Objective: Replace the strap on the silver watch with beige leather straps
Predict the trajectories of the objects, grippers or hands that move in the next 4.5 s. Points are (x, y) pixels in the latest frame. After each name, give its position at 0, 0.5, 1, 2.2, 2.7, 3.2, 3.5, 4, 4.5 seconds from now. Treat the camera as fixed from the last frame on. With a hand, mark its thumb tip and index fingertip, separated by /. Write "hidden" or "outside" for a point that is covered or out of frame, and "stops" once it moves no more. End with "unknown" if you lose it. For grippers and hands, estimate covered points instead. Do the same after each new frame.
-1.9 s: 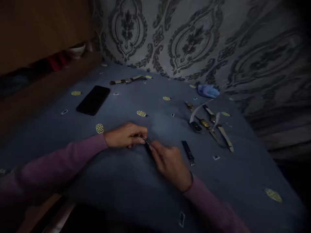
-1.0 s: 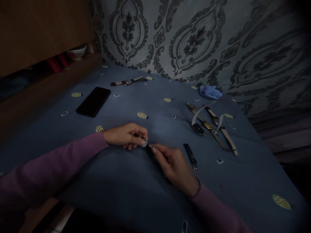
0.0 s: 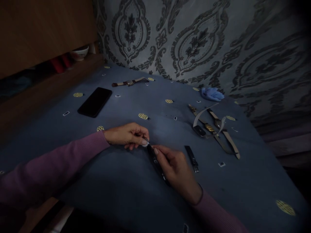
silver watch case: (146, 144) (146, 143) (145, 144) (148, 144) (157, 143) (159, 141) (160, 139) (164, 144) (165, 144)
long black strap with beige underside: (157, 165) (158, 163) (159, 168) (164, 169) (173, 170) (185, 165) (185, 160) (181, 184) (187, 185)
left hand: (149, 145)/(147, 145) (148, 143)/(147, 144) (149, 144)/(147, 145) (153, 145)/(149, 145) (163, 143)/(158, 143) (164, 140)/(160, 140) (165, 138)/(161, 138) (170, 144)/(165, 148) (170, 145)/(168, 150)
right hand: (153, 149)/(147, 156) (153, 149)/(149, 159) (153, 150)/(147, 158) (156, 150)/(152, 159) (167, 150)/(154, 152) (165, 153)/(155, 149) (180, 139)/(175, 148) (170, 144)/(162, 159) (170, 146)/(161, 160)

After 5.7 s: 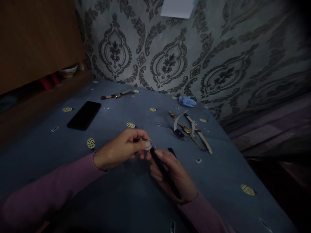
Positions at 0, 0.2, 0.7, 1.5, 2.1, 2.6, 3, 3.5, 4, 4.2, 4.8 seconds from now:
silver watch case: (148, 146) (150, 146) (148, 145) (146, 145) (146, 143) (145, 143) (145, 143) (144, 145) (144, 146) (144, 148) (140, 153)
long black strap with beige underside: (166, 174) (167, 174) (165, 175) (156, 181) (162, 172) (158, 173) (158, 173) (157, 173) (156, 175) (157, 177) (142, 179)
thin metal spring bar tool: hidden hidden hidden (156, 152) (155, 148) (154, 151) (153, 150) (152, 151) (150, 152) (150, 154) (144, 160)
left hand: (154, 144)/(152, 150) (156, 144)/(155, 150) (154, 149)/(152, 151) (153, 148)/(149, 150) (154, 145)/(147, 149) (152, 146)/(147, 148) (153, 145)/(147, 147) (153, 147)/(146, 149) (151, 148)/(146, 151) (152, 150)/(147, 154) (144, 156)/(144, 158)
right hand: (154, 149)/(149, 160) (155, 148)/(150, 159) (154, 151)/(149, 160) (150, 151)/(150, 152) (158, 150)/(154, 154) (156, 152)/(148, 155) (155, 151)/(148, 157) (154, 151)/(153, 162) (152, 154)/(152, 166) (152, 154)/(157, 170) (147, 161)/(146, 169)

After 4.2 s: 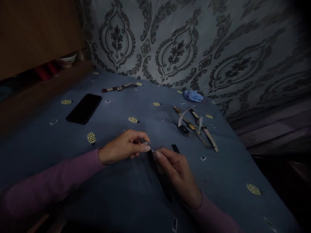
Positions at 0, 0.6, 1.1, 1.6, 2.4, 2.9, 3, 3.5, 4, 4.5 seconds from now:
silver watch case: (147, 144) (142, 149) (136, 151) (131, 152) (129, 153) (129, 153) (130, 152) (130, 154) (130, 149) (129, 149)
long black strap with beige underside: (160, 175) (143, 175) (137, 176) (136, 174) (137, 173) (136, 173) (137, 172) (135, 175) (140, 165) (133, 154)
thin metal spring bar tool: (153, 151) (146, 156) (140, 155) (136, 155) (133, 154) (132, 154) (132, 154) (134, 155) (136, 150) (133, 151)
left hand: (155, 147)/(149, 151) (146, 153)/(146, 155) (137, 153)/(137, 156) (130, 152)/(127, 156) (129, 151)/(121, 158) (128, 152)/(124, 157) (127, 151)/(124, 157) (125, 153)/(125, 157) (130, 151)/(129, 154) (130, 150)/(128, 154)
right hand: (155, 152)/(160, 168) (149, 158)/(148, 166) (142, 157)/(140, 162) (136, 156)/(135, 162) (133, 155)/(141, 166) (132, 154)/(139, 166) (132, 153)/(138, 165) (132, 153)/(136, 165) (137, 150)/(138, 162) (134, 151)/(134, 162)

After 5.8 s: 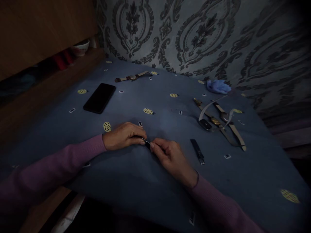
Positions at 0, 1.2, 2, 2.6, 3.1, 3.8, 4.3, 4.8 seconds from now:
silver watch case: (145, 140) (145, 141) (145, 142) (144, 143) (144, 143) (142, 142) (142, 140) (157, 140)
long black strap with beige underside: (149, 146) (149, 147) (149, 149) (147, 147) (147, 146) (149, 147) (154, 145) (174, 148)
thin metal spring bar tool: (149, 143) hidden hidden hidden hidden (156, 148) (164, 148) (184, 152)
left hand: (146, 142)/(144, 145) (147, 142)/(141, 147) (148, 143)/(139, 147) (147, 144)/(136, 148) (146, 144)/(138, 148) (146, 144)/(142, 147) (145, 142)/(142, 144) (160, 140)/(158, 142)
right hand: (151, 144)/(156, 156) (149, 144)/(154, 155) (148, 145)/(152, 155) (152, 148)/(150, 148) (149, 146)/(149, 147) (151, 149)/(153, 152) (155, 147)/(158, 155) (175, 150)/(180, 159)

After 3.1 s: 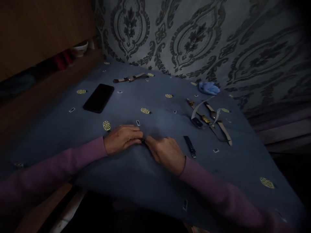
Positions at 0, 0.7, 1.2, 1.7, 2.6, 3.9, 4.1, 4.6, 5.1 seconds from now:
silver watch case: (142, 140) (141, 138) (140, 137) (154, 137) (166, 144) hidden hidden (157, 134) (156, 134)
long black strap with beige underside: (145, 143) (146, 143) (152, 141) (170, 144) (182, 155) (178, 156) (177, 155) (184, 159) (184, 159)
thin metal spring bar tool: hidden (153, 145) (160, 144) (178, 147) (193, 160) (189, 149) (188, 148) (202, 147) (191, 145)
left hand: (144, 140)/(137, 144) (144, 140)/(141, 143) (143, 138)/(141, 141) (157, 136)/(155, 138) (167, 145)/(165, 145) (174, 151)/(174, 148) (174, 152)/(174, 149) (157, 132)/(156, 128) (159, 137)/(156, 134)
right hand: (147, 143)/(147, 144) (148, 145)/(150, 148) (153, 143)/(155, 150) (171, 146)/(175, 153) (189, 157)/(185, 161) (186, 159)/(180, 154) (184, 159)/(179, 154) (202, 156)/(190, 147) (196, 147)/(188, 150)

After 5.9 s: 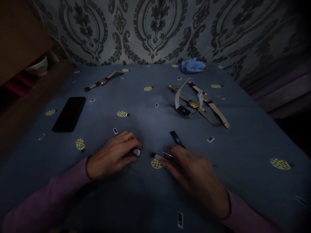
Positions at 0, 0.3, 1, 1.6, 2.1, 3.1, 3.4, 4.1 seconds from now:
thin metal spring bar tool: (168, 155) (169, 158) (168, 157) (170, 155) (170, 158) (163, 160) (162, 158) (164, 156)
left hand: (137, 155)/(141, 151) (138, 158)/(141, 150) (137, 156)/(138, 153) (136, 157)/(139, 154) (138, 157)/(139, 155) (142, 149)/(144, 146) (141, 148)/(142, 146) (143, 150)/(146, 147)
right hand: (163, 157)/(170, 161) (162, 158)/(168, 162) (163, 156)/(167, 163) (160, 156)/(170, 166) (160, 160)/(168, 167) (155, 161)/(160, 167) (154, 159)/(159, 164) (156, 156)/(159, 163)

